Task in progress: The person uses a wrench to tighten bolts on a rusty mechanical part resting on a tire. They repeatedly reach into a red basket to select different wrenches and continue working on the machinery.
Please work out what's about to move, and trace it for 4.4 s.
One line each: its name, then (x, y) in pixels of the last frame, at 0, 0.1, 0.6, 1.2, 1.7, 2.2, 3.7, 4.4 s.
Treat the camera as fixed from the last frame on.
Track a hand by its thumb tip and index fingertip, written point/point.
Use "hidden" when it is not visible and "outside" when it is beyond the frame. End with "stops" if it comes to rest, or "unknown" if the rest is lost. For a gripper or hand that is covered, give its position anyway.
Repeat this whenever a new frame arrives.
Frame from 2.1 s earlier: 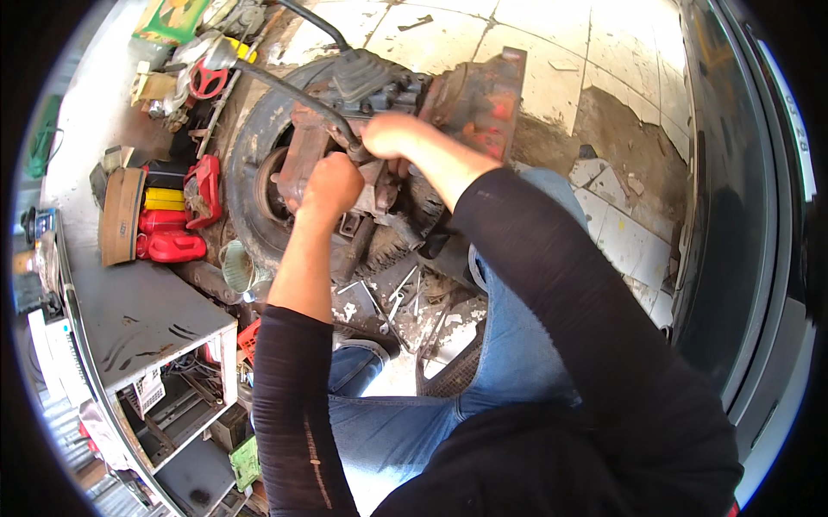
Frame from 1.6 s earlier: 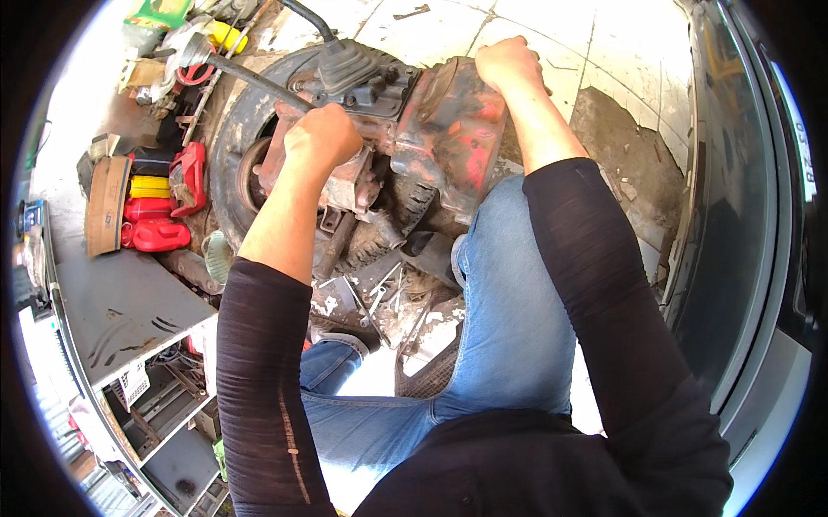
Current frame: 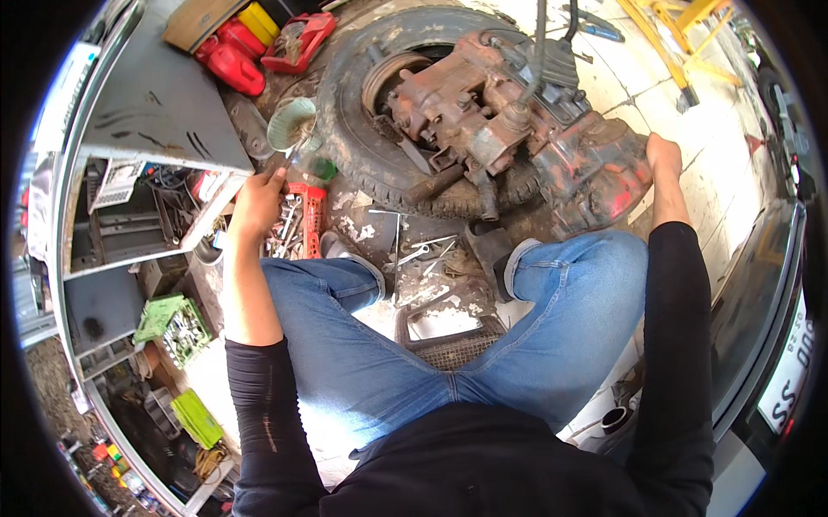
small steel wrench: (292, 154) (301, 162) (225, 182) hidden hidden hidden hidden hidden
left hand: (281, 165)/(283, 190) (283, 169)/(282, 192) (213, 195)/(230, 202) (285, 284)/(295, 286) (322, 273)/(319, 273) (274, 275)/(275, 276) (321, 274)/(296, 257) (280, 275)/(263, 251)
right hand: (654, 138)/(659, 148) (656, 138)/(663, 149) (672, 131)/(688, 130) (334, 196)/(328, 180) (321, 226)/(316, 221) (311, 217)/(305, 212) (299, 227)/(301, 229) (299, 215)/(300, 216)

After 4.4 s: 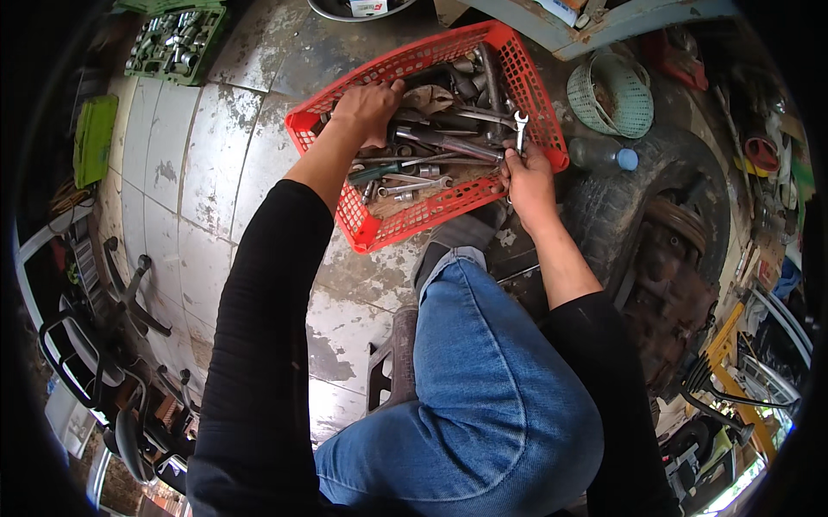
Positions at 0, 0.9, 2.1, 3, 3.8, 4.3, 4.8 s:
dull steel open-ended wrench: (517, 150) (517, 152) (553, 217) (563, 255) (569, 287) (646, 353) (685, 429)
shiny combination wrench: hidden hidden hidden hidden (408, 161) (439, 128) (683, 384)
left hand: (376, 136)/(395, 85) (404, 202)/(392, 197) (388, 188)/(385, 187) (363, 137)/(364, 144) (401, 177)/(395, 178) (429, 107)/(437, 103) (675, 396)/(675, 380)
right hand: (507, 149)/(501, 145) (508, 157)/(500, 155) (545, 222)/(537, 215) (556, 260)/(550, 251) (560, 292)/(557, 284) (635, 364)/(631, 351) (679, 434)/(679, 424)

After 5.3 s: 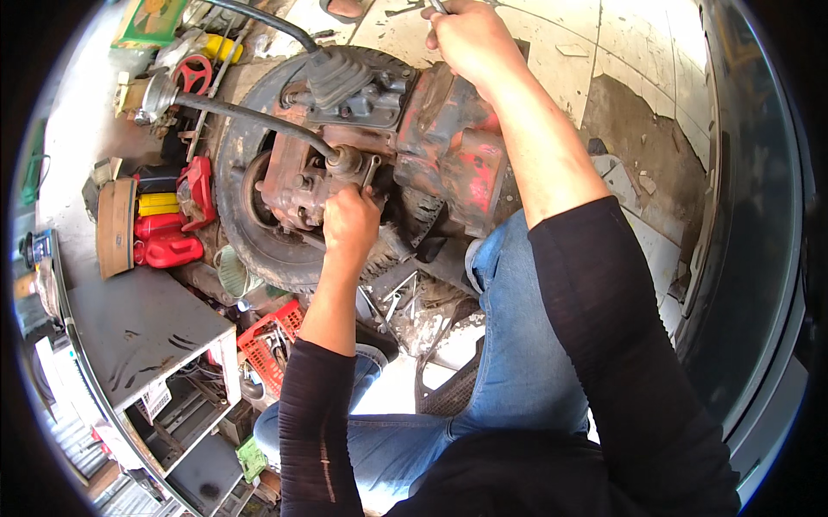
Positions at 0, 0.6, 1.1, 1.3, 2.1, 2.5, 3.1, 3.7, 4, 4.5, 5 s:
dull steel open-ended wrench: (440, 8) (428, 14) (389, 33) (354, 71) (305, 299) (311, 283) (279, 270) (277, 270) (282, 272) (279, 269) (275, 270)
shiny combination wrench: (369, 180) (371, 178) (365, 177) (332, 226) (303, 275) (396, 216) (377, 194) (374, 191) (369, 194) (371, 191) (394, 199)
left hand: (367, 189)/(360, 199) (358, 178)/(349, 183) (365, 197)/(353, 207) (332, 244)/(325, 228) (278, 264)/(292, 280) (302, 245)/(320, 256) (269, 251)/(283, 262) (268, 251)/(281, 263) (272, 251)/(285, 264) (270, 251)/(285, 263) (265, 250)/(280, 264)
right hand: (445, 18)/(433, 13) (427, 26)/(427, 31) (389, 56)/(393, 62) (355, 84)/(358, 98) (309, 253)/(305, 273) (389, 202)/(380, 213) (372, 200)/(367, 189) (368, 207)/(358, 189) (359, 217)/(379, 177) (357, 217)/(389, 178) (392, 227)/(400, 174)

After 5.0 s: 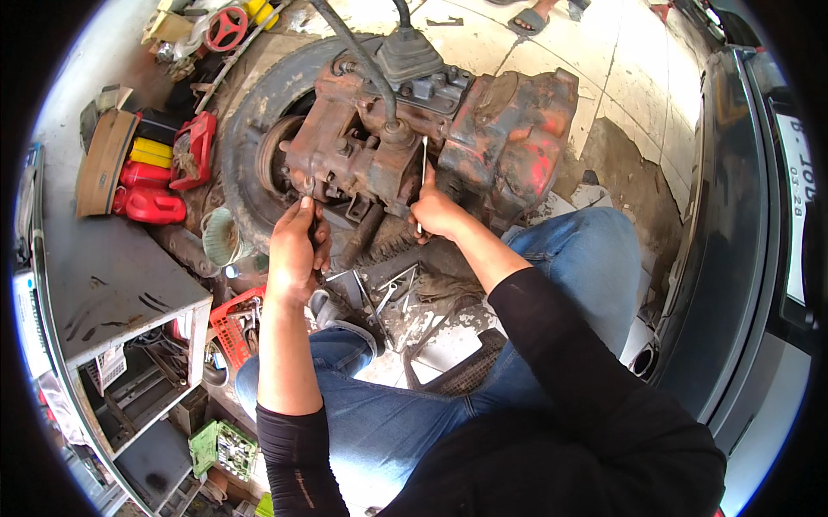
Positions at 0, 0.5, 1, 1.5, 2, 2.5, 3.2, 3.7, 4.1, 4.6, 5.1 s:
shiny combination wrench: (423, 184) (430, 176) (427, 176) (422, 177) (402, 174) (407, 175) (409, 183) (415, 178) (420, 182) (428, 166) (451, 122)
right hand: (417, 209)/(431, 163) (433, 169)/(416, 177) (424, 189)/(426, 161) (410, 180)/(420, 164) (394, 174)/(414, 156) (398, 184)/(424, 154) (398, 188)/(419, 157) (409, 178)/(409, 156) (418, 192)/(421, 172) (422, 177)/(414, 177) (444, 111)/(446, 114)

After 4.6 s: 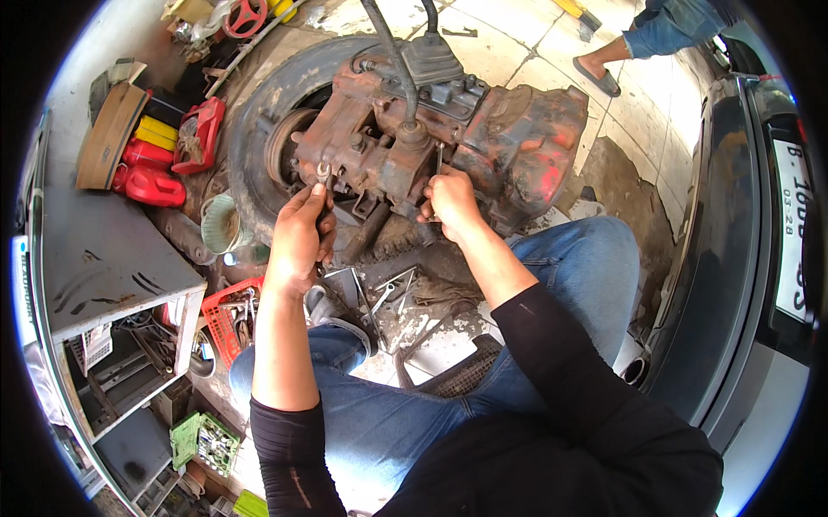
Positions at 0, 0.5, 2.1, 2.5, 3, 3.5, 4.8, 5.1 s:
dull steel open-ended wrench: (321, 203) (316, 200) (400, 141) (379, 131) (276, 164) (268, 182) (276, 186) (276, 188)
shiny combination wrench: (439, 171) (465, 130) (434, 134) (449, 127) (465, 119) (438, 115) hidden hidden
left hand: (319, 185)/(330, 204) (311, 183)/(324, 203) (435, 154)/(411, 154) (411, 117)/(406, 126) (274, 134)/(300, 162) (260, 147)/(282, 181) (272, 157)/(288, 190) (273, 156)/(289, 191)
right hand: (432, 180)/(424, 179) (458, 119)/(461, 121) (436, 127)/(420, 138) (413, 144)/(394, 121) (484, 67)/(480, 94) (448, 70)/(451, 95) (380, 171)/(394, 180) (402, 186)/(415, 192)

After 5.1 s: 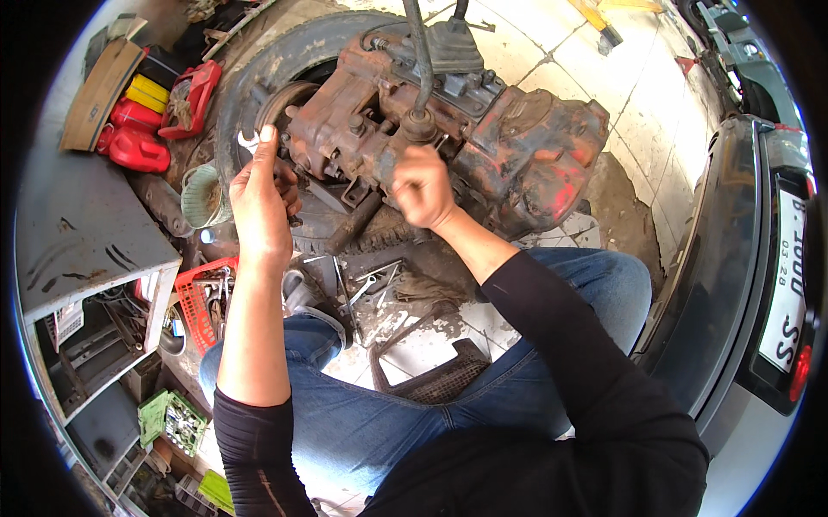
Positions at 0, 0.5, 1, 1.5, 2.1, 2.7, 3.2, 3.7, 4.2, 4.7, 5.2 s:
dull steel open-ended wrench: (265, 167) (267, 165) (324, 163) (382, 233) (501, 78) (560, 69) stops
shiny combination wrench: hidden (471, 117) (428, 143) (367, 184) (375, 173) (422, 156) (414, 150) (416, 142) (422, 146) (415, 154) (408, 173)
left hand: (266, 129)/(279, 171) (269, 127)/(281, 175) (337, 146)/(338, 183) (362, 174)/(396, 173) (397, 199)/(403, 152) (421, 169)/(410, 171) (412, 161)/(393, 156) (416, 150)/(388, 148) (411, 159)/(399, 162) (417, 159)/(384, 178) (402, 181)/(377, 201)
right hand: (403, 178)/(416, 186) (503, 80)/(494, 102) (465, 101)/(457, 126) (405, 290)/(404, 273) (506, 105)/(493, 117) (570, 82)/(565, 85) stops

